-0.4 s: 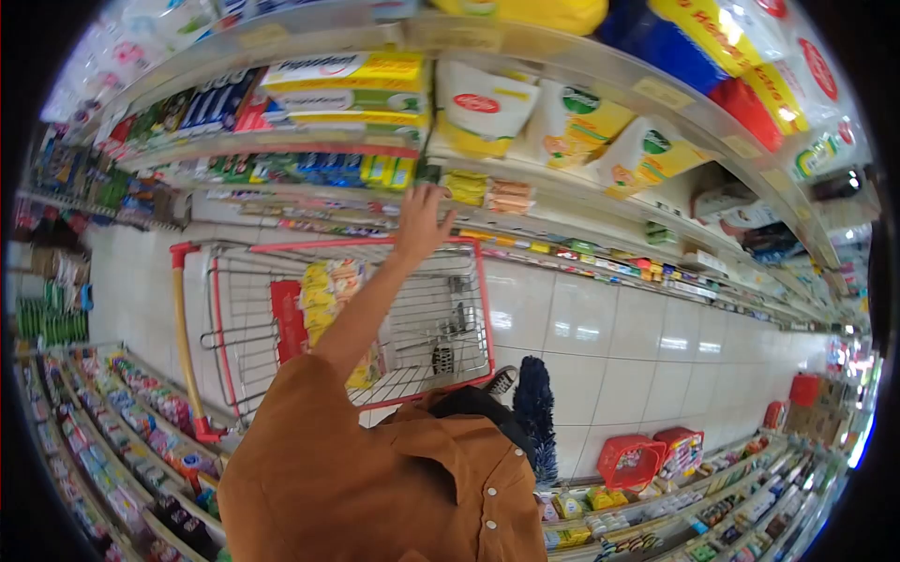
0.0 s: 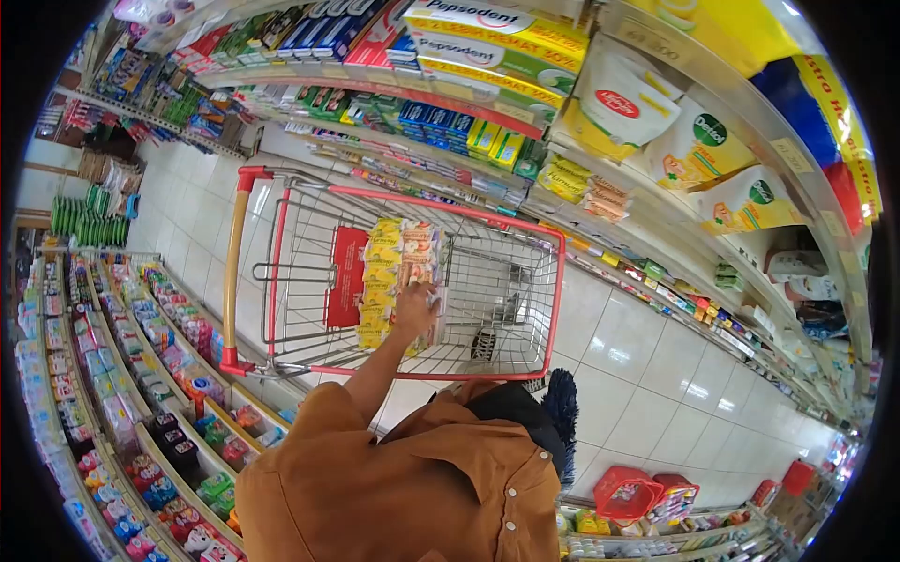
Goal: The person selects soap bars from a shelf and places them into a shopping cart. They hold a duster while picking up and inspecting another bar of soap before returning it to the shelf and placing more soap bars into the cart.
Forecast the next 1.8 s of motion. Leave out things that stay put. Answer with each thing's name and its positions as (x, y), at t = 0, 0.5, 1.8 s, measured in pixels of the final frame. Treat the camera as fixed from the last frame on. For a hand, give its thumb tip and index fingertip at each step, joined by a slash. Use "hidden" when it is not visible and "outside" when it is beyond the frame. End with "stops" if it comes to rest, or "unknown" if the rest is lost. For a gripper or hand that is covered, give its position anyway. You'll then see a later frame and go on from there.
blue fluffy duster: (561, 419) (568, 415) (637, 365)
yellow wrapped soap bar: hidden (389, 334) (515, 325)
left hand: (436, 302)/(431, 292) (403, 333)/(397, 315) (533, 328)/(531, 311)
right hand: (552, 486)/(550, 492) (561, 486)/(562, 490) (601, 464)/(593, 473)

